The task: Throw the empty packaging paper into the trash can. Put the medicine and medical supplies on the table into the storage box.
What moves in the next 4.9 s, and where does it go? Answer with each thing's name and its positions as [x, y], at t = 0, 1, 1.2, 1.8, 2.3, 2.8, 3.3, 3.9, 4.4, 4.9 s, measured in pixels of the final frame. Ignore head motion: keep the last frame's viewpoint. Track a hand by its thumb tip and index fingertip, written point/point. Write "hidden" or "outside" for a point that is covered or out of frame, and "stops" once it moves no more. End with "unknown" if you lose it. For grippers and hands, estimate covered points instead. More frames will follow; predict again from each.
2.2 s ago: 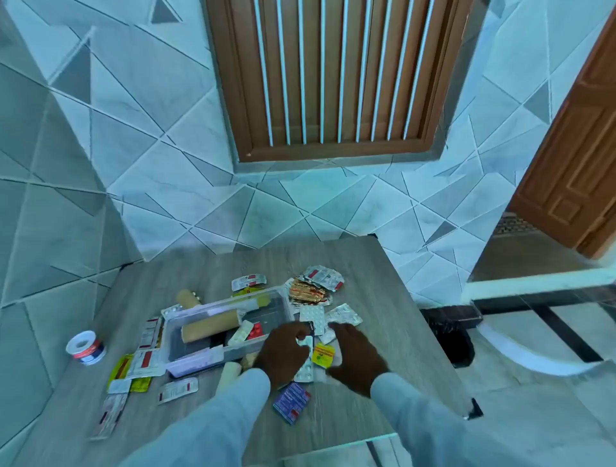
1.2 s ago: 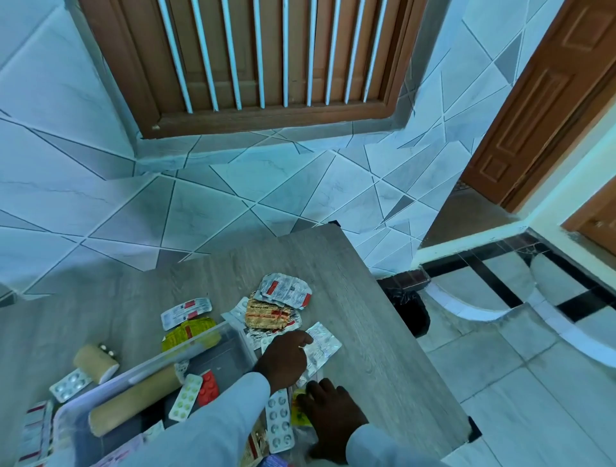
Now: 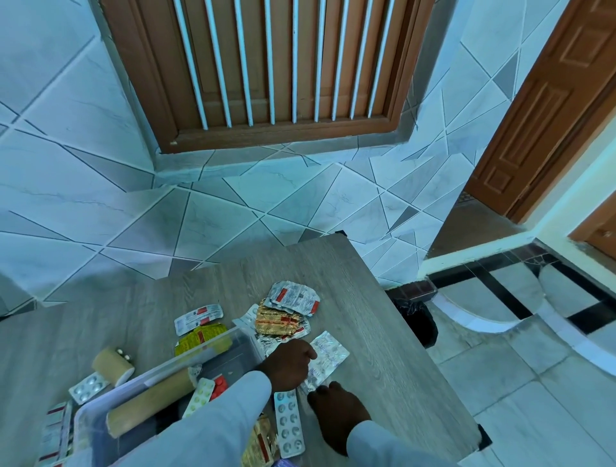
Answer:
clear empty wrapper: [308, 387] [439, 271] [489, 260] [504, 222] [466, 232] [426, 294] [413, 323] [439, 288] hidden hidden
left hand: [300, 357]/[315, 352] [414, 273]/[415, 258] [453, 255]/[447, 238] [468, 229]/[473, 222] [439, 243]/[445, 235] [423, 301]/[415, 300] [409, 325]/[405, 326] [410, 273]/[410, 271] [435, 246]/[430, 236] outside
right hand: [325, 412]/[316, 399] [433, 263]/[438, 261] [477, 249]/[478, 244] [497, 219]/[498, 219] [466, 239]/[465, 228] [439, 299]/[429, 296] [426, 326]/[414, 323] [418, 270]/[408, 267] [439, 223]/[425, 210] [477, 407]/[449, 374]

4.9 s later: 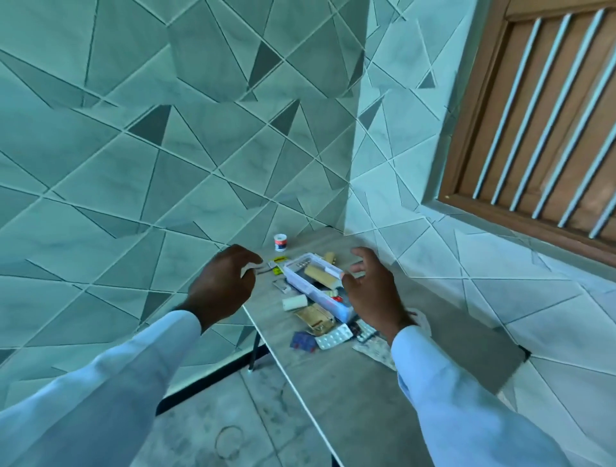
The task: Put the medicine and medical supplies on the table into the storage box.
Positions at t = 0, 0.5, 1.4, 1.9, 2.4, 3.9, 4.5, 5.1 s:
red, white and blue tape spool: [280, 243] [280, 243] [281, 239] [285, 248] [304, 261] [299, 270] stops
white gauze roll: [295, 302] [295, 302] [295, 302] [295, 302] [295, 302] [297, 299] [297, 265] [311, 271]
left hand: [251, 271]/[262, 262] [245, 241]/[251, 234] [274, 230]/[281, 225] [280, 239]/[287, 236] [299, 244]/[296, 249] [292, 299]/[295, 296] [292, 271]/[294, 265] [300, 269]/[315, 262]
right hand: [344, 274]/[349, 252] [312, 247]/[316, 234] [301, 249]/[309, 245] [295, 256]/[305, 252] [288, 253]/[300, 247] [297, 304]/[302, 304] [296, 264]/[300, 268] [309, 266]/[316, 278]

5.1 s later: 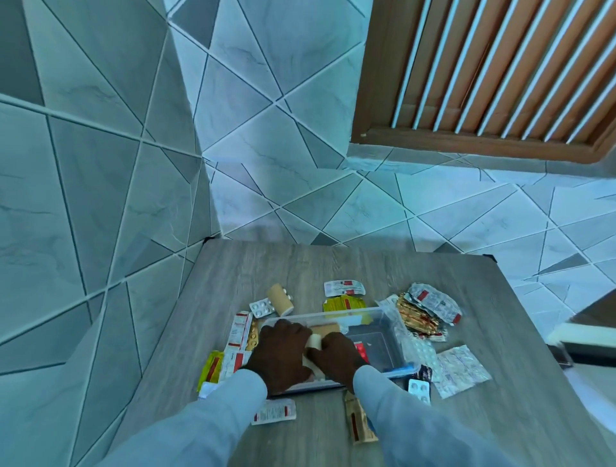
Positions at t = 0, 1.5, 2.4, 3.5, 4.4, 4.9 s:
large gold blister pack: [360, 420] [360, 420] [386, 410] [393, 415] [378, 362] [375, 349]
long silver ten-pill blister strip: [419, 392] [419, 392] [419, 392] [419, 412] [421, 417] [421, 417]
left hand: [311, 370]/[310, 334] [405, 461]/[404, 455] [377, 437]/[382, 392] [380, 422]/[382, 394] [367, 374]/[363, 355] [361, 345]/[357, 333]
right hand: [306, 347]/[320, 351] [464, 453]/[468, 455] [410, 424]/[431, 399] [436, 432]/[436, 419] [423, 361]/[421, 376] [409, 339]/[404, 336]

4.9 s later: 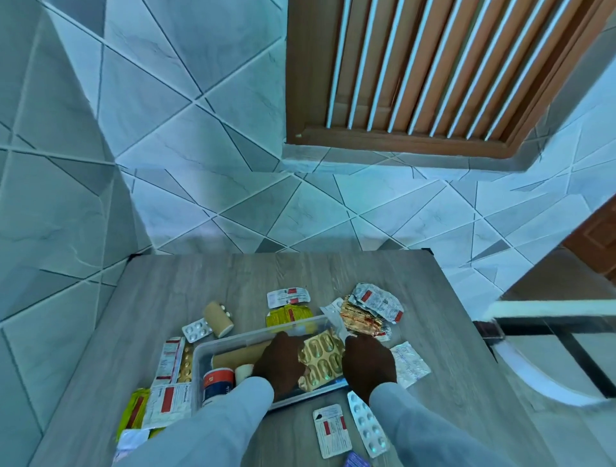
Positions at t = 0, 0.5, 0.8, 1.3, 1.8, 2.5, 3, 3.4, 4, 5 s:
short tan bandage roll: [218, 319] [218, 319] [218, 319] [218, 319] [218, 317] [232, 296] [270, 368] [268, 369] stops
purple medicine strip: [356, 460] [356, 460] [356, 460] [356, 460] [356, 460] [356, 460] [356, 460] [356, 460] [352, 466] [345, 416]
long silver ten-pill blister strip: [368, 424] [368, 424] [368, 424] [368, 424] [368, 424] [368, 424] [368, 424] [368, 424] [365, 416] [358, 398]
left hand: [303, 359]/[301, 346] [315, 347]/[312, 339] [321, 365]/[318, 362] [219, 357]/[222, 349] [204, 314]/[205, 299] [217, 291]/[223, 279] [252, 358]/[262, 344] [302, 383]/[297, 391] outside/[347, 411] [355, 434]/[347, 426]
right hand: [350, 347]/[347, 343] [369, 352]/[370, 345] [369, 364]/[366, 357] [279, 341]/[278, 334] [216, 312]/[225, 300] [227, 290]/[229, 278] [277, 360]/[278, 348] [334, 369]/[334, 359] [373, 450]/[385, 419] [365, 403]/[371, 362]

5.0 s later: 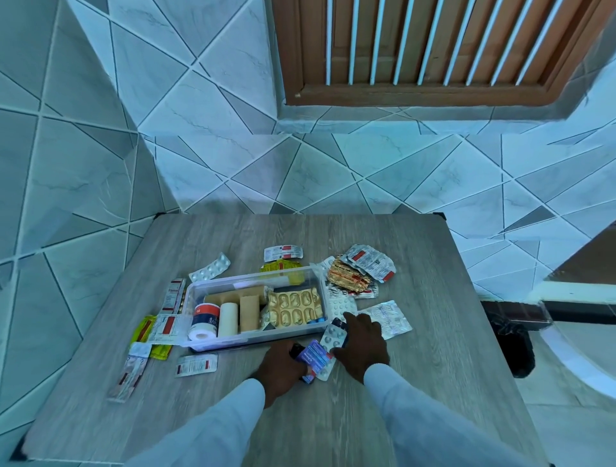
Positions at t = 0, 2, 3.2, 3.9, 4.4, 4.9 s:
purple medicine strip: [314, 357] [297, 306] hidden hidden hidden hidden
long silver ten-pill blister strip: [331, 345] [306, 301] hidden hidden hidden hidden
bunch of silver-red and gold medicine strips: [361, 269] [361, 269] [363, 263] [291, 283] [290, 298] [292, 290]
left hand: [312, 369]/[307, 362] [289, 286]/[292, 285] [356, 256]/[342, 243] [270, 286]/[278, 270] [266, 288]/[274, 276] [276, 289]/[287, 272]
right hand: [331, 347]/[346, 313] [378, 294]/[382, 287] [366, 266]/[370, 263] [297, 286]/[304, 254] [294, 301]/[307, 290] [287, 309]/[284, 305]

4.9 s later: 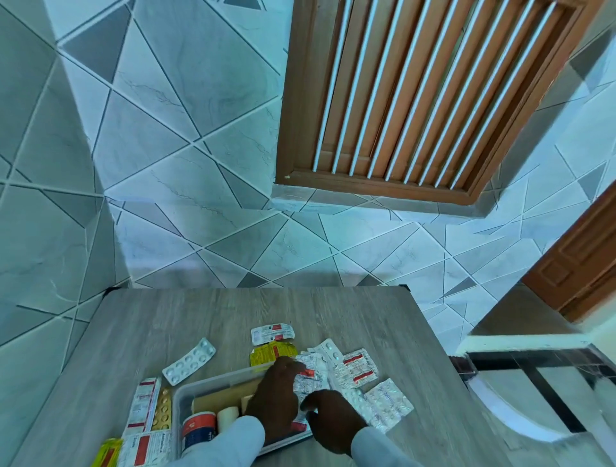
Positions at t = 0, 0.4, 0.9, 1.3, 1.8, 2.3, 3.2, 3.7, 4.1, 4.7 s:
bunch of silver-red and gold medicine strips: [308, 383] [303, 388] [301, 408] [303, 407] [294, 403] stops
white blister pack of small round pills: [358, 404] [358, 404] [358, 404] [358, 404] [358, 404] [373, 416] [230, 397] [222, 415] stops
large silver printed blister pack: [387, 404] [387, 404] [387, 404] [387, 404] [386, 405] [374, 398] [282, 390] [255, 407] [262, 402] [262, 402]
narrow silver blister strip: [189, 361] [189, 361] [189, 361] [189, 361] [189, 361] [189, 361] [189, 361] [189, 361] [189, 361] [207, 353]
small white strip with red stripe: [272, 333] [272, 333] [272, 333] [272, 333] [272, 333] [272, 333] [272, 333] [272, 333] [272, 333] [258, 343]
left hand: [293, 385]/[302, 362] [294, 394]/[294, 368] [289, 391]/[306, 376] [301, 423]/[307, 402] [366, 374]/[369, 355] [362, 400]/[363, 370] [217, 395]/[225, 381] [207, 403]/[206, 388] [199, 353]/[192, 346] [205, 357]/[201, 343]
right hand: [311, 409]/[300, 403] [314, 409]/[302, 393] [325, 418]/[318, 407] [325, 412]/[323, 407] [391, 417]/[407, 396] [381, 407]/[390, 382] [305, 375]/[302, 368] [262, 411]/[271, 393] [276, 353]/[276, 349] [274, 358]/[270, 328]

